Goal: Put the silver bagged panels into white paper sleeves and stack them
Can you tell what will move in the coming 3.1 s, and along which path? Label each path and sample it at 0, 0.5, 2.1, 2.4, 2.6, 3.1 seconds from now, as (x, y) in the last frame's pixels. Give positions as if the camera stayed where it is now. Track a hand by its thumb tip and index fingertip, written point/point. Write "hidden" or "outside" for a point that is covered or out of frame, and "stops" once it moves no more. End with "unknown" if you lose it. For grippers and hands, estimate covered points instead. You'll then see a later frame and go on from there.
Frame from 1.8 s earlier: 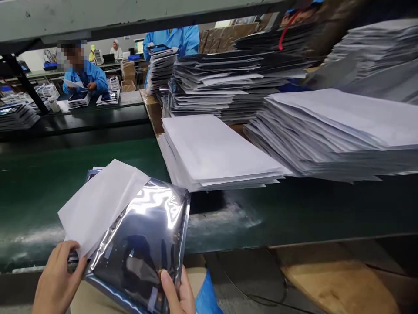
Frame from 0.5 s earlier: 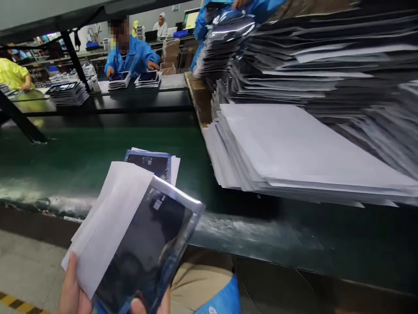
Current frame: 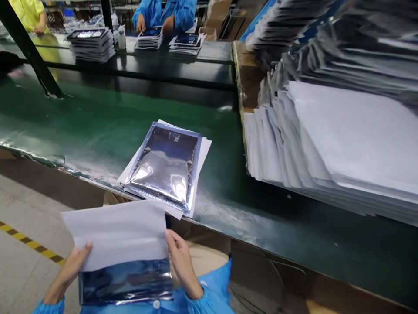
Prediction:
silver bagged panel: (125, 266) (134, 282) hidden hidden hidden hidden
white paper sleeve: (119, 234) (130, 240) hidden outside (397, 114) (383, 132)
left hand: (91, 238)/(92, 236) (103, 247)/(105, 248) unknown
right hand: (168, 231)/(161, 229) (171, 246)/(167, 244) unknown

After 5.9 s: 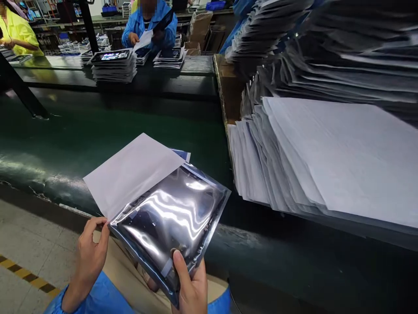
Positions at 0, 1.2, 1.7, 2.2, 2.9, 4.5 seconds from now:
silver bagged panel: (170, 222) (168, 241) (92, 309) outside outside outside
white paper sleeve: (131, 173) (126, 205) (75, 252) (113, 267) (121, 281) (121, 287)
left hand: (108, 223)/(110, 223) (100, 250)/(109, 238) (42, 291)/(45, 275) (84, 276)/(87, 269) (86, 296)/(90, 298) (87, 266)/(93, 265)
right hand: (176, 256)/(184, 238) (157, 277)/(177, 263) (162, 288)/(150, 277) (156, 261)/(153, 252) (158, 287)/(157, 281) (155, 250)/(155, 252)

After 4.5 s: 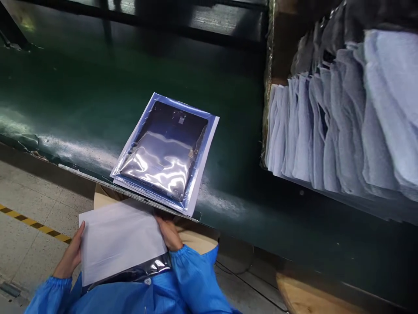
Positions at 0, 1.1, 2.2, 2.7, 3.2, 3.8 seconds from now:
white paper sleeve: (122, 240) (105, 241) (116, 193) (412, 104) (389, 122) (389, 122)
silver bagged panel: (166, 150) (166, 150) (166, 150) (166, 150) (166, 150) (155, 145)
left hand: (88, 223)/(94, 222) (75, 250)/(78, 248) unknown
right hand: (156, 212)/(155, 213) (133, 247)/(136, 230) unknown

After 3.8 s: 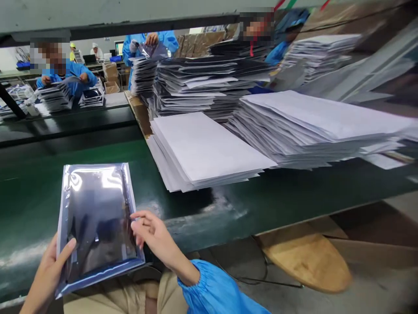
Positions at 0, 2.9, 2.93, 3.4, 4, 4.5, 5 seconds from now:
silver bagged panel: (98, 227) (144, 273) (144, 273) (152, 264) outside outside hidden
white paper sleeve: (98, 229) (83, 238) (83, 240) (99, 241) outside outside outside
left hand: (80, 237)/(77, 224) outside outside outside outside outside outside
right hand: (130, 226)/(132, 220) (152, 303)/(152, 299) (152, 303)/(152, 299) (143, 309)/(144, 304) outside outside outside

